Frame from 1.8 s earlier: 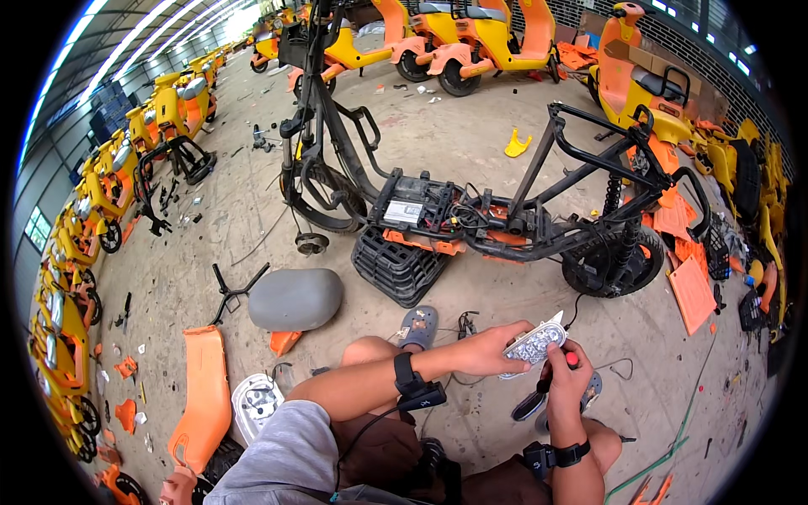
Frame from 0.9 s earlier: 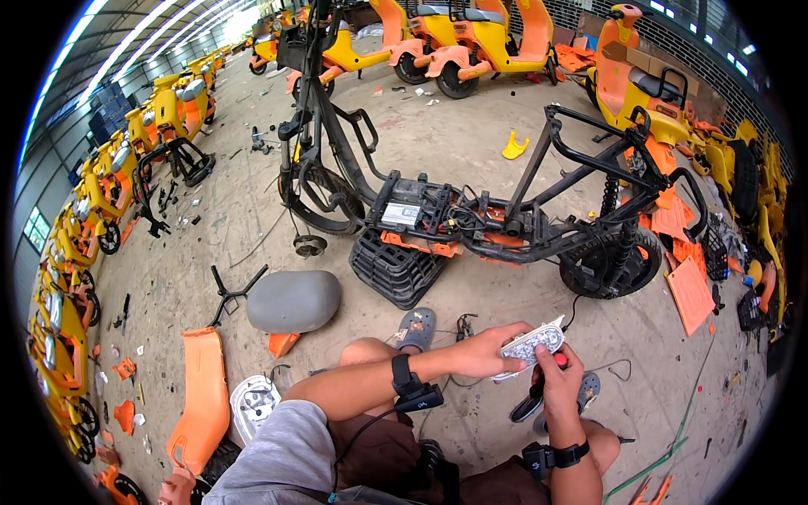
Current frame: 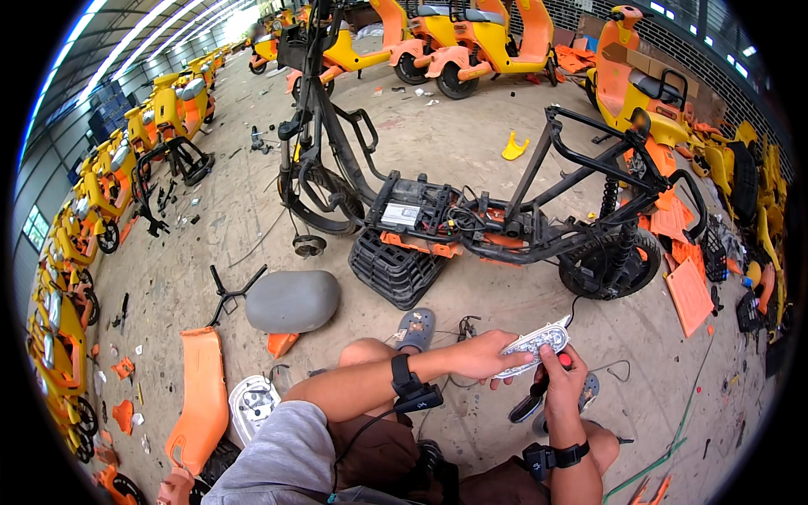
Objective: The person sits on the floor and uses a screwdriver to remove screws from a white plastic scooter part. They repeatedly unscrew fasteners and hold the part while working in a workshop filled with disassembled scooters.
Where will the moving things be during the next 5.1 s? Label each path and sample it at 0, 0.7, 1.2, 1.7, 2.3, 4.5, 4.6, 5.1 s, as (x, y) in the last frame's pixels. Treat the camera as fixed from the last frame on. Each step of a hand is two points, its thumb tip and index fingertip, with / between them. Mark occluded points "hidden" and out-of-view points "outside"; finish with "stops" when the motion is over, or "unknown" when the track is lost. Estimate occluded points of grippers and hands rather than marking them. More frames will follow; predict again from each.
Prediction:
right hand: (545, 345)/(543, 347) (544, 345)/(542, 347) (545, 343)/(544, 345) (556, 341)/(550, 343) (556, 335)/(550, 337) (567, 341)/(556, 348) stops

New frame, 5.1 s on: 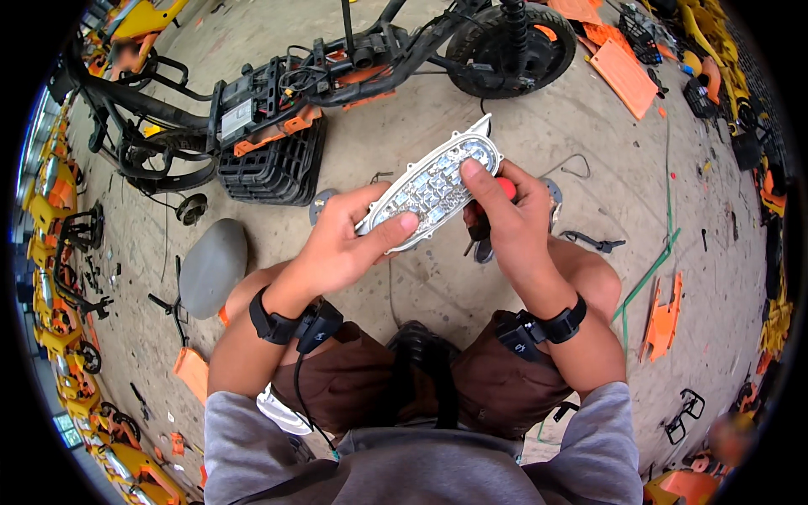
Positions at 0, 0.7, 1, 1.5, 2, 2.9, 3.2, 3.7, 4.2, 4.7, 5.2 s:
white plastic scooter headlight: (429, 189) (433, 194) (434, 193) (435, 194) (441, 195) (392, 183) (379, 153) (333, 156) (337, 160) (339, 154) (309, 149)
black and red screwdriver: (489, 206) (490, 214) (489, 215) (475, 225) (481, 223) (463, 209) (481, 198) (458, 243) (459, 249) (457, 244) (457, 188)
left hand: (412, 219)/(418, 212) (409, 225)/(412, 226) (411, 232)/(407, 227) (414, 233)/(400, 230) (424, 233)/(409, 226) (393, 145)/(424, 147) (343, 114)/(393, 114) (323, 125)/(353, 131) (313, 120)/(357, 136) (316, 123)/(359, 133) (285, 121)/(324, 127)
right hand: (466, 165)/(458, 182) (490, 164)/(467, 194) (492, 162)/(466, 194) (474, 170)/(457, 182) (481, 168)/(465, 179) (452, 181)/(456, 150) (477, 180)/(484, 159) (456, 247)/(464, 235) (459, 258)/(465, 247) (457, 252)/(464, 240) (469, 197)/(466, 182)

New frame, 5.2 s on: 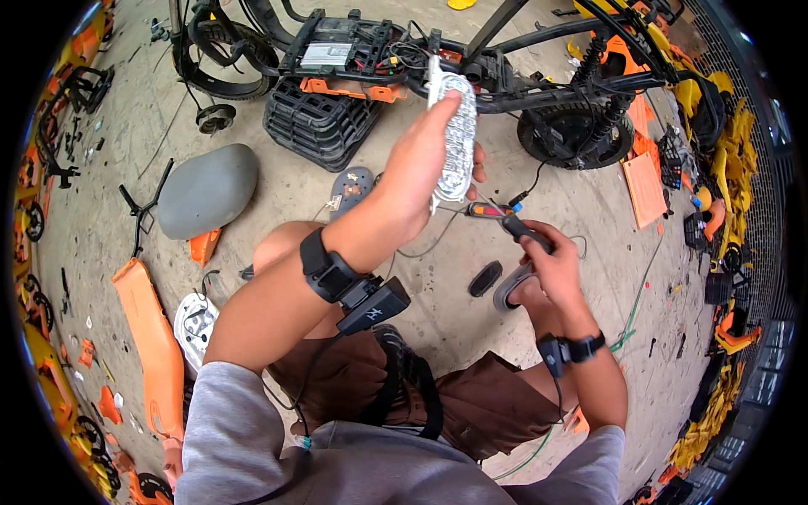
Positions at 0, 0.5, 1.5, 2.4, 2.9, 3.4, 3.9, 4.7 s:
white plastic scooter headlight: (453, 135) (459, 141) (493, 152) (480, 145) (474, 141) (470, 138) stops
black and red screwdriver: (515, 227) (562, 250) (540, 280) (556, 267) (551, 266) (558, 270) stops
left hand: (451, 97)/(475, 124) (456, 102)/(480, 128) (481, 111)/(515, 146) (505, 155)/(500, 131) (515, 166)/(503, 138) (510, 163)/(496, 133) (510, 165)/(496, 128) (504, 170)/(493, 126)
right hand: (524, 240)/(522, 225) (576, 284)/(574, 255) (553, 310)/(554, 283) (569, 296)/(564, 267) (566, 297)/(563, 267) (574, 302)/(582, 285) (571, 302)/(581, 285) (565, 302)/(579, 284)

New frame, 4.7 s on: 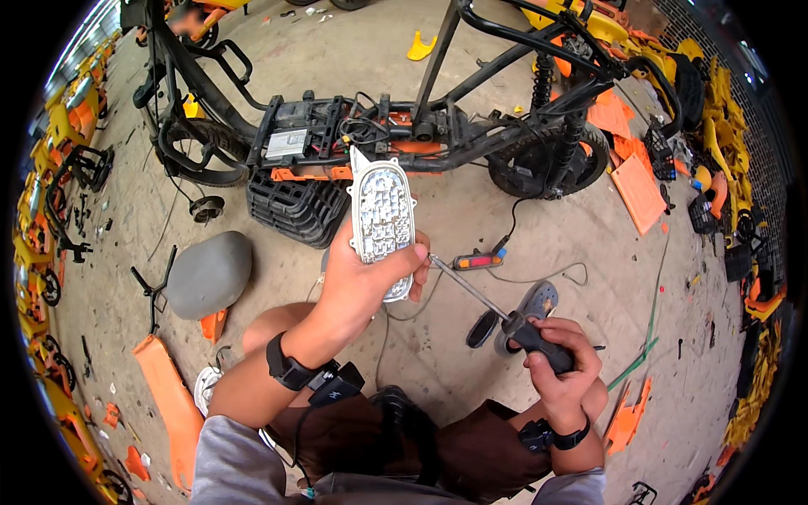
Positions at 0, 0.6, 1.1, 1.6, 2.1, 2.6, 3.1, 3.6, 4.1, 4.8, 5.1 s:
white plastic scooter headlight: (384, 227) (382, 223) (382, 222) (388, 228) (386, 230) (387, 232) (400, 236) (411, 243) (412, 249) (414, 254) (415, 256)
black and red screwdriver: (515, 326) (518, 323) (516, 324) (518, 322) (516, 316) (518, 315) (530, 303) (545, 288) (542, 289) (535, 291) (534, 292)
left hand: (422, 250)/(412, 205) (428, 247)/(415, 210) (429, 247)/(417, 214) (433, 249)/(424, 219) (430, 245)/(421, 215) (401, 211)/(421, 213) (357, 195)/(435, 219) (375, 203)/(449, 229) (369, 203)/(452, 238) (395, 226)/(456, 245) (429, 257)/(458, 250)
right hand: (528, 356)/(542, 335) (530, 355)/(545, 332) (528, 352)/(543, 330) (531, 347)/(543, 328) (532, 341)/(542, 324) (538, 340)/(545, 323) (558, 330)/(555, 309) (570, 325)/(571, 300) (570, 327)/(574, 300) (565, 327)/(569, 301) (564, 326)/(567, 302)

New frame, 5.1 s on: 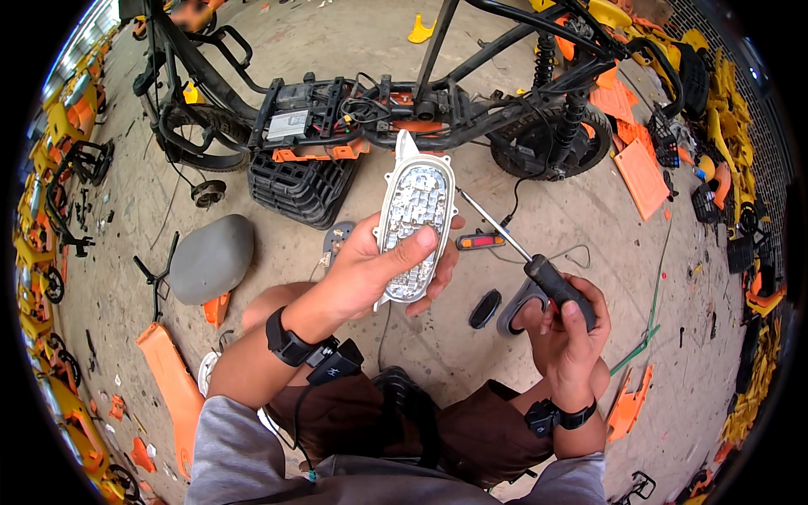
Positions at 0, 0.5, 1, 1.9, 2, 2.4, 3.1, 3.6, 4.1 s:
white plastic scooter headlight: (415, 226) (415, 225) (412, 224) (420, 206) (421, 207) (425, 209) (427, 209) (428, 210) (436, 208)
black and red screwdriver: (537, 268) (538, 266) (556, 266) (543, 289) (542, 289) (537, 287) (529, 289) (535, 276) (538, 271)
left hand: (429, 225)/(459, 221) (430, 222)/(458, 230) (428, 215)/(451, 227) (438, 222)/(440, 230) (438, 225)/(439, 231) (438, 233)/(433, 233) (440, 234)/(430, 232) (444, 235)/(435, 225) (447, 234)/(435, 226)
right hand: (567, 303)/(569, 279) (569, 303)/(570, 279) (583, 303)/(583, 279) (570, 335)/(593, 305) (569, 334)/(592, 304) (565, 332)/(591, 305) (545, 336)/(577, 313) (573, 309)/(599, 274) (576, 306)/(600, 268)

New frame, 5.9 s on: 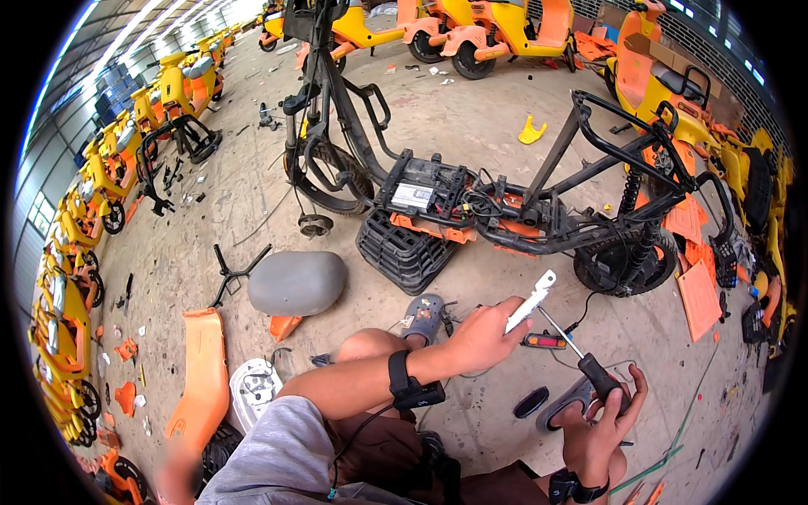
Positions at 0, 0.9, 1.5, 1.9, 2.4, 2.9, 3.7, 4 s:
white plastic scooter headlight: (530, 302) (523, 297) (520, 297) (515, 294) (515, 294) (515, 296) (524, 298) (524, 296)
right hand: (610, 392)/(633, 369) (602, 397)/(628, 373) (602, 395)/(621, 372) (602, 392)/(623, 369) (594, 395)/(618, 370) (596, 395)/(613, 370) (604, 392)/(622, 370) (601, 394)/(622, 371)

